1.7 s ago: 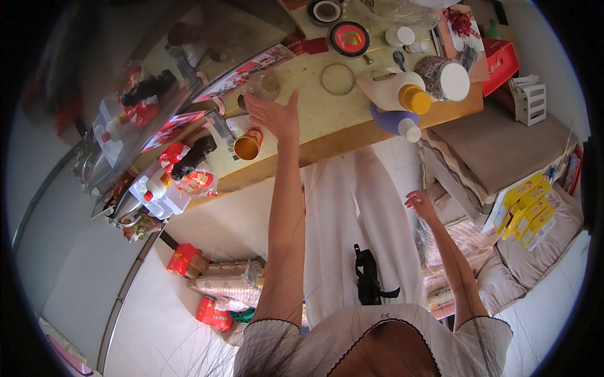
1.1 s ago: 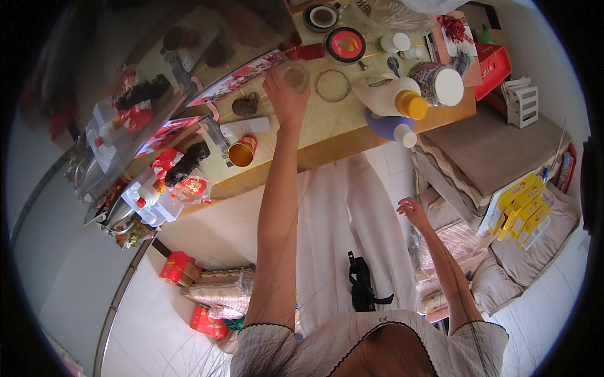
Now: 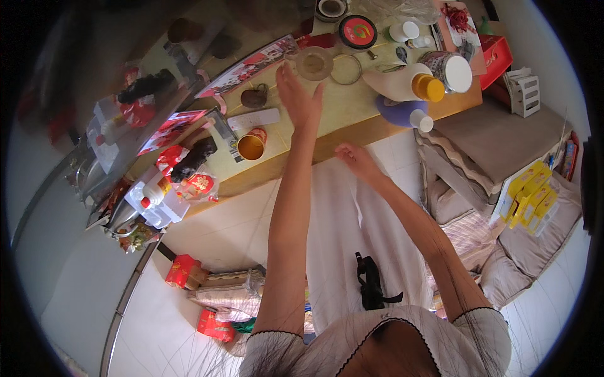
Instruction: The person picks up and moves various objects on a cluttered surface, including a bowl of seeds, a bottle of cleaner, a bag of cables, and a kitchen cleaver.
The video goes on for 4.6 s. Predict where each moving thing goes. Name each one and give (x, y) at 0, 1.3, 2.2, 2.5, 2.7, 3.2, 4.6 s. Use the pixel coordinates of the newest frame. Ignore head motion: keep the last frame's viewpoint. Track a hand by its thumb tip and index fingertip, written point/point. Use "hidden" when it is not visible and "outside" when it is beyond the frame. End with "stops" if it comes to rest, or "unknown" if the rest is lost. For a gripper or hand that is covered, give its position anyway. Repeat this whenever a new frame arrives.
brown stone with a dark patch: (254, 97) (270, 102) (262, 181) (275, 159) (295, 168) (309, 194) (324, 190)
left hand: (315, 84)/(282, 64) (289, 121)/(260, 86) (252, 255)/(281, 129) (328, 179)/(231, 139) (329, 183)/(246, 152) (333, 184)/(280, 182) (368, 217)/(284, 155)
right hand: (340, 152)/(335, 149) (357, 165)/(353, 162) (358, 169)/(355, 165) (359, 171)/(355, 167) (360, 170)/(357, 166) (361, 171)/(359, 168) (362, 175)/(360, 171)

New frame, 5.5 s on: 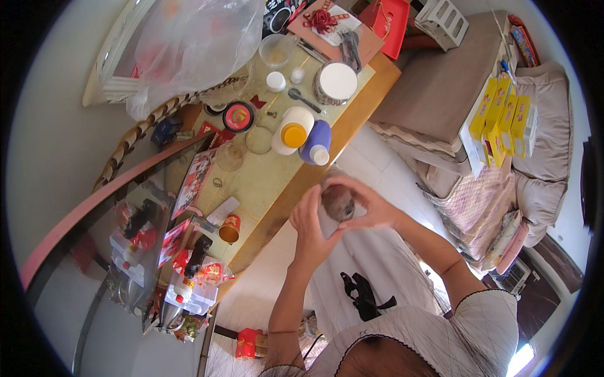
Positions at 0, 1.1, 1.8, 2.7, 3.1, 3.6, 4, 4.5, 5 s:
red paper cup with gold interior: (229, 228) (229, 228) (234, 235) (245, 247) (244, 243) (221, 197) (216, 188) (224, 193) (229, 193)
white remote control: (223, 211) (223, 211) (222, 210) (270, 201) stops
small metal ring clamp: (217, 182) (217, 182) (217, 182) (232, 185) (249, 190) (261, 187) (240, 252) (275, 179) (291, 148)
left hand: (342, 224)/(319, 191) (255, 234)/(227, 239) (248, 231)/(224, 235) (261, 246)/(236, 247) (260, 243)/(233, 244) (234, 197)/(207, 196) (232, 188)/(204, 184) (237, 189)/(212, 188) (241, 195)/(215, 191)
right hand: (342, 231)/(326, 183) (356, 37)/(361, 35) (241, 201)/(233, 195) (250, 186)/(239, 179) (255, 182)/(250, 176) (265, 183)/(268, 185) (262, 247)/(266, 248) (296, 186)/(300, 187) (292, 153)/(293, 151)

